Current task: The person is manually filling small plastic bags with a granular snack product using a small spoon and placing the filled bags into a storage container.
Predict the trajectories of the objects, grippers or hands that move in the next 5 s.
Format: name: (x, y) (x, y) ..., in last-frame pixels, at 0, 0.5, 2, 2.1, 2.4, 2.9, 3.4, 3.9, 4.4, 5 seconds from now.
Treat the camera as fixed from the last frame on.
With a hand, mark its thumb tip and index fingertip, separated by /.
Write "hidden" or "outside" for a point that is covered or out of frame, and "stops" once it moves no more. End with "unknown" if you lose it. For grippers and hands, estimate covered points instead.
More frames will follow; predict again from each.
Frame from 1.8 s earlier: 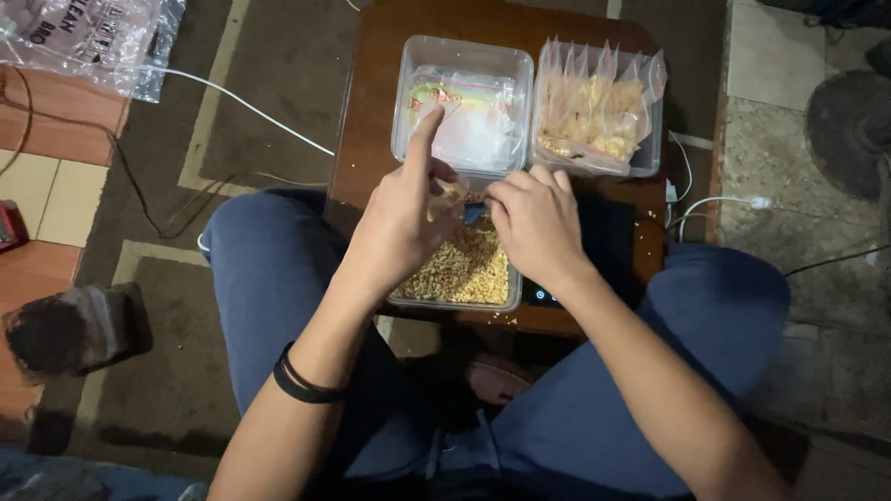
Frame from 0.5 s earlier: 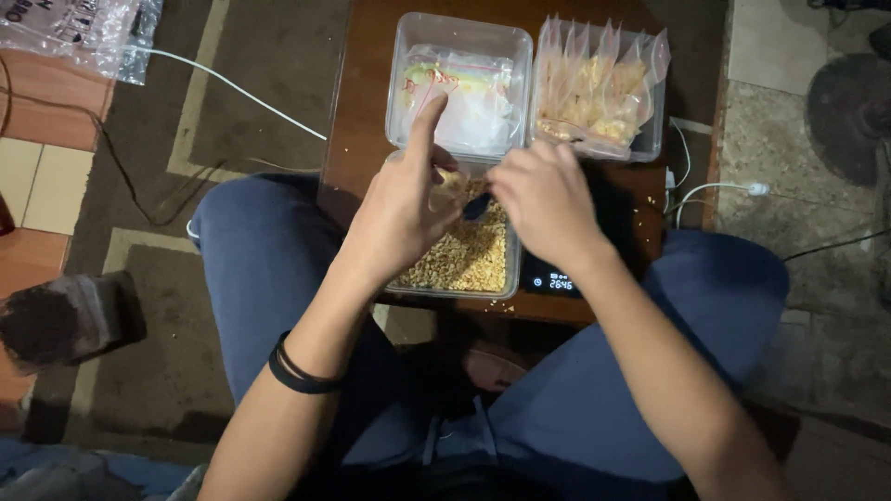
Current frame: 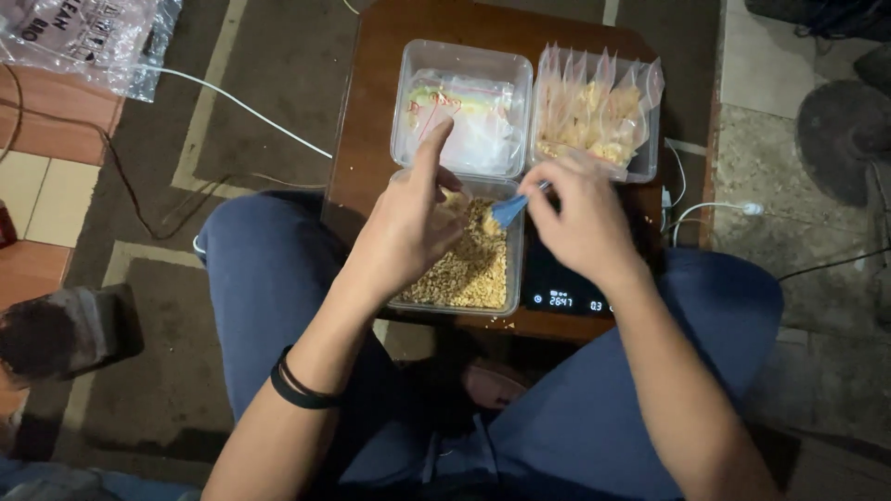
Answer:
small blue spoon: (515, 206) (497, 183) (517, 176) (526, 179) (490, 218) (487, 221) (483, 225) stops
small clear zip bag: (454, 207) (458, 208) (460, 206) (455, 207) (454, 212) (486, 212) (497, 209) (497, 212) (489, 223) (485, 218)
left hand: (460, 229)/(447, 124) (468, 236)/(456, 131) (466, 238)/(455, 130) (466, 232)/(453, 126) (476, 215)/(455, 120) (505, 262)/(486, 153) (524, 232)/(506, 217) (524, 244)/(491, 224) (512, 250)/(511, 215) (508, 241)/(494, 207)
right hand: (526, 191)/(523, 193) (521, 177)/(517, 170) (544, 169)/(538, 167) (547, 172)/(541, 169) (508, 210)/(508, 201) (485, 224)/(490, 185) (509, 201)/(504, 195) (509, 202)/(504, 192) (490, 221)/(495, 206) (495, 224)/(500, 199)

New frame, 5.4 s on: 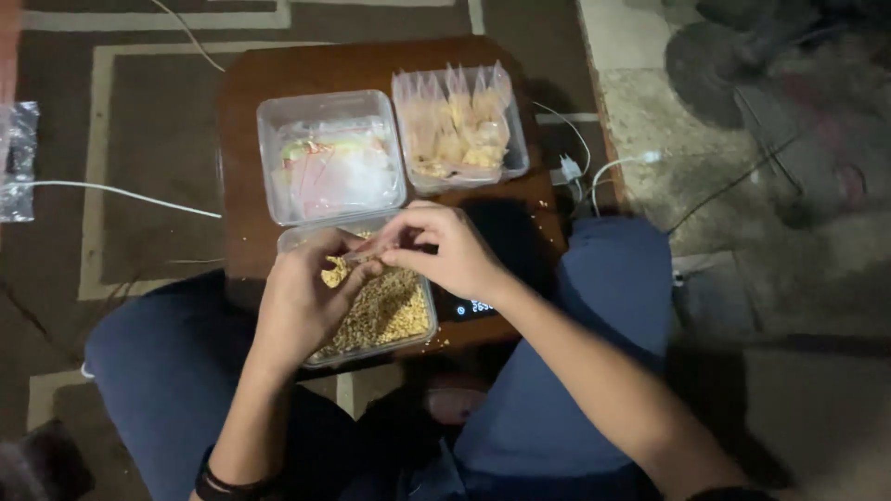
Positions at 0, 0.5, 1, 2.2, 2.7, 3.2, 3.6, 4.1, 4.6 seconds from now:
small clear zip bag: (362, 257) (363, 255) (343, 259) (334, 278) (338, 258) (347, 259) (353, 252) (359, 251) (364, 244)
left hand: (379, 265)/(362, 250) (381, 285)/(360, 240) (343, 285)/(337, 256) (337, 305)/(334, 266) (363, 285)/(348, 224) (387, 274)/(361, 207) (396, 276)/(367, 207) (368, 240)/(364, 238) (355, 237)/(350, 238)
right hand: (378, 258)/(375, 235) (378, 251)/(374, 236) (367, 257)/(358, 235) (351, 258)/(346, 256) (362, 241)/(352, 218) (354, 238)/(347, 223) (366, 226)/(360, 222) (368, 229)/(368, 224) (382, 225)/(385, 219)

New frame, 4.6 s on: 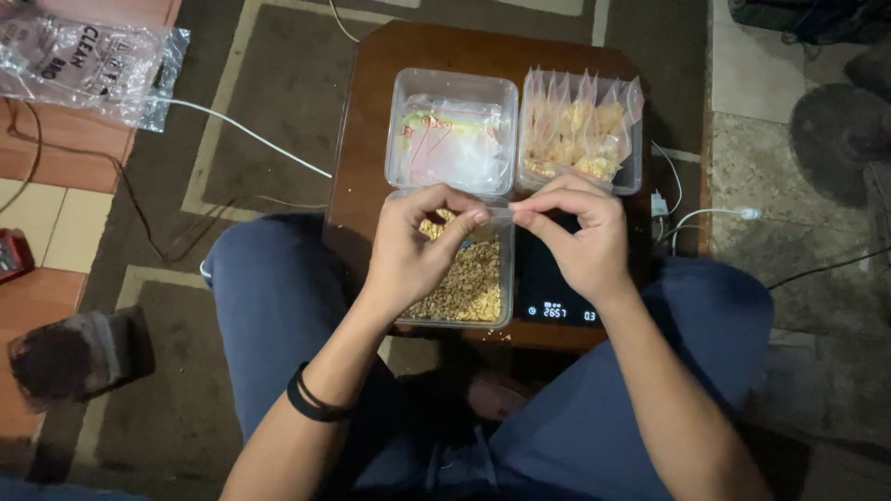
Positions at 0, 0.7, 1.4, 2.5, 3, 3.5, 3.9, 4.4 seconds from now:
small clear zip bag: (496, 223) (532, 224) (654, 114) (584, 149) stops
small clear zip bag: hidden hidden hidden hidden (455, 140) (491, 232) (498, 236) (513, 199)
left hand: (490, 214)/(485, 213) (535, 210)/(522, 213) (476, 207)/(467, 215) (437, 210)/(434, 209) (432, 196)/(420, 172) (485, 212)/(475, 210) (484, 225)/(482, 207) (479, 203)/(469, 203)
right hand: (511, 211)/(516, 206) (546, 230)/(547, 188) (665, 111)/(661, 124) (444, 173)/(451, 144) (459, 126)/(459, 123) (491, 231)/(481, 216) (501, 217)/(494, 219) (528, 209)/(538, 170)

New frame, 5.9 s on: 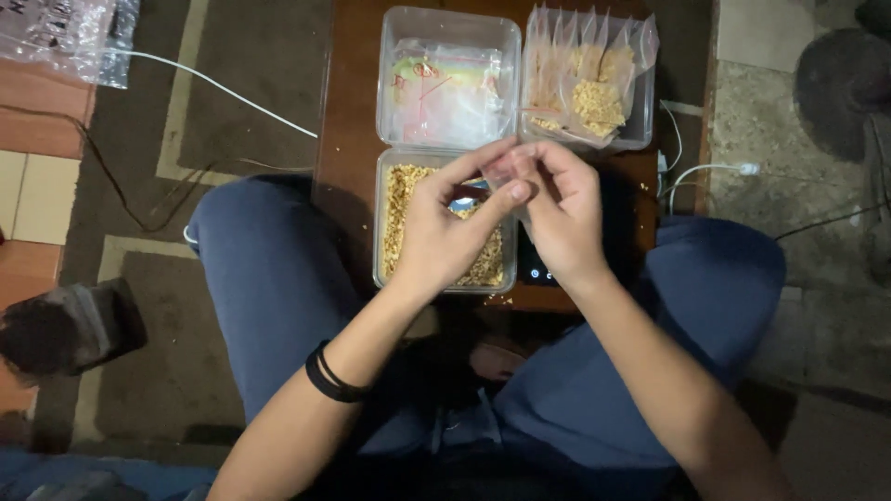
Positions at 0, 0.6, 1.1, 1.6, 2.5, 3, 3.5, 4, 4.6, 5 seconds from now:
small blue spoon: (466, 203) (466, 203) hidden hidden (480, 192) (488, 201) (485, 203) (527, 170) (532, 163) (478, 215)
small clear zip bag: (507, 175) (493, 171) (497, 166) (491, 166) (449, 167) (466, 175) (450, 175) (459, 199) (456, 192) (447, 183)
left hand: (532, 186)/(518, 139) (519, 189)/(497, 136) (482, 169)/(477, 130) (506, 183)/(486, 118) (482, 160)/(450, 126) (496, 179)/(479, 144) (478, 180)/(462, 141) (475, 218)/(462, 172) (475, 207)/(461, 168) (468, 196)/(455, 157)
right hand: (511, 153)/(498, 170) (522, 165)/(521, 156) (551, 144)/(548, 159) (535, 149)/(533, 158) (491, 193)/(504, 191) (510, 191)/(516, 190) (509, 209)/(508, 202) (545, 159)/(547, 163) (552, 151)/(550, 147) (494, 207)/(490, 196)

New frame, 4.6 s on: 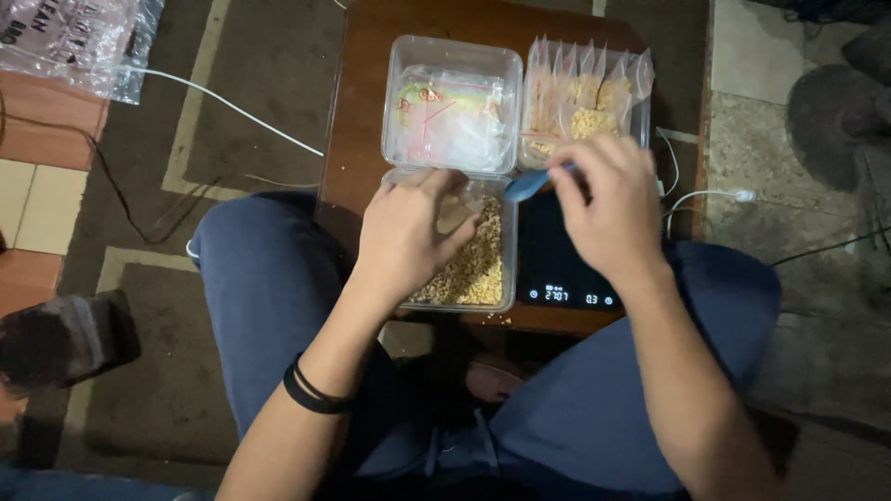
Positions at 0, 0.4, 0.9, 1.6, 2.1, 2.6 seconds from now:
small blue spoon: (533, 182) (479, 232) (521, 191) (492, 208) (484, 227) (522, 181)
right hand: (552, 172)/(550, 168) (495, 225)/(490, 214) (537, 174)/(532, 173) (506, 186)/(501, 183) (497, 215)/(492, 205) (543, 164)/(534, 166)

